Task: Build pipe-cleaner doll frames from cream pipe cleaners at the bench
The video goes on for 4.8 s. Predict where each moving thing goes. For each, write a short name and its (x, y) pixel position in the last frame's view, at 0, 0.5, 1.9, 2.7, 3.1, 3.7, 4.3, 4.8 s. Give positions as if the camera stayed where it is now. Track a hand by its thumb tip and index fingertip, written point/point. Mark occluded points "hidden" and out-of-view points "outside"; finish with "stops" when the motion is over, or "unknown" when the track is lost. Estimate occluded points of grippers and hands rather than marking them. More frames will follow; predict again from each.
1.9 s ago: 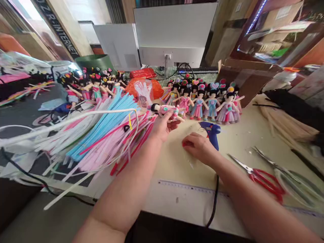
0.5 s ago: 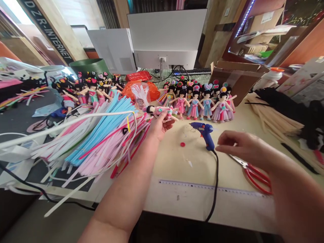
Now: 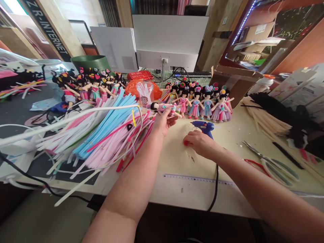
blue hot glue gun: (206, 128) (206, 128) (210, 128) (210, 128) (208, 134) stops

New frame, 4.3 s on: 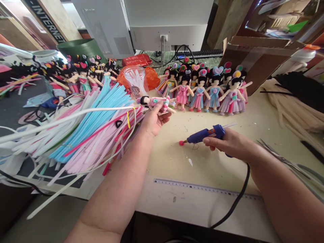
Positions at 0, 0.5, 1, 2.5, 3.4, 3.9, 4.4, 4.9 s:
pipe-cleaner doll in pink dress: (156, 103) (156, 103) (158, 103) (173, 131) (173, 130) (175, 130) (173, 130) (160, 101)
blue hot glue gun: (208, 134) (208, 135) (209, 134) (209, 133) (208, 134) (217, 130) (220, 118) (218, 118)
left hand: (164, 99)/(165, 105) (163, 98)/(165, 104) (161, 94)/(164, 106) (169, 128)/(180, 134) (170, 127)/(183, 129) (171, 128)/(184, 130) (168, 128)/(179, 133) (158, 98)/(167, 106)
right hand: (201, 139)/(199, 145) (200, 139)/(201, 144) (200, 140)/(199, 144) (203, 139)/(208, 146) (203, 140)/(204, 144) (211, 135)/(214, 141) (212, 122)/(216, 129) (223, 142)/(223, 144)

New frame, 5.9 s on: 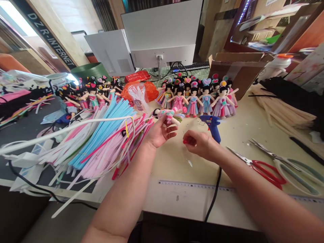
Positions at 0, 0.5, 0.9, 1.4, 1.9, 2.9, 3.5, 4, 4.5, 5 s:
pipe-cleaner doll in pink dress: (167, 115) (167, 114) (167, 114) (168, 115) (172, 117) (175, 118) (174, 118) (173, 117) stops
small red pipe-cleaner disc: (185, 142) (187, 138) (188, 135) (191, 130) (193, 128) (195, 127) (195, 127) (194, 127) stops
left hand: (166, 112)/(168, 122) (167, 112)/(170, 122) (169, 112)/(170, 122) (177, 115)/(175, 119) (182, 118)/(179, 118) (186, 121)/(183, 119) (185, 120)/(182, 117) (183, 119)/(180, 118) (182, 118)/(180, 120) (182, 119)/(180, 122)
right hand: (189, 145)/(186, 143) (189, 141)/(188, 138) (190, 139)/(189, 137) (191, 134)/(192, 131) (192, 131)/(195, 130) (195, 130)/(198, 129) (195, 130)/(196, 129) (193, 129)/(193, 128) stops

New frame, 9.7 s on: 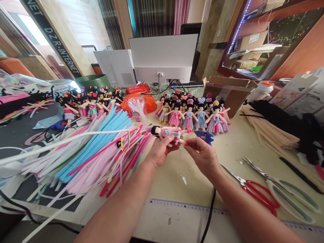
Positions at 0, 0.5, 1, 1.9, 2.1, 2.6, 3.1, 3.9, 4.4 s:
right hand: (185, 146)/(185, 144) (186, 146)/(185, 145) (194, 138)/(191, 138) (182, 148)/(186, 144) (184, 147)/(185, 146) stops

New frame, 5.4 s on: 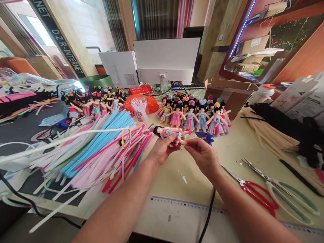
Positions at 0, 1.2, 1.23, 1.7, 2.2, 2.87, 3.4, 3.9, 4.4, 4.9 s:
small red pipe-cleaner disc: (187, 143) (185, 142) (185, 142) (187, 144) (183, 143) (188, 152) (187, 153) (183, 145) stops
left hand: (178, 134)/(177, 138) (178, 134)/(176, 138) (178, 134)/(176, 138) (178, 134)/(177, 137) (174, 132)/(173, 134) (182, 140)/(181, 140) (181, 141)/(181, 140) (175, 133)/(173, 136) stops
right hand: (185, 146)/(186, 145) (185, 147)/(186, 144) (184, 147)/(186, 144) (184, 147)/(185, 146) (185, 146)/(188, 141) (191, 143)/(192, 139) (190, 143)/(190, 141) (185, 145)/(188, 145) (184, 149)/(184, 149) (183, 149)/(184, 147)

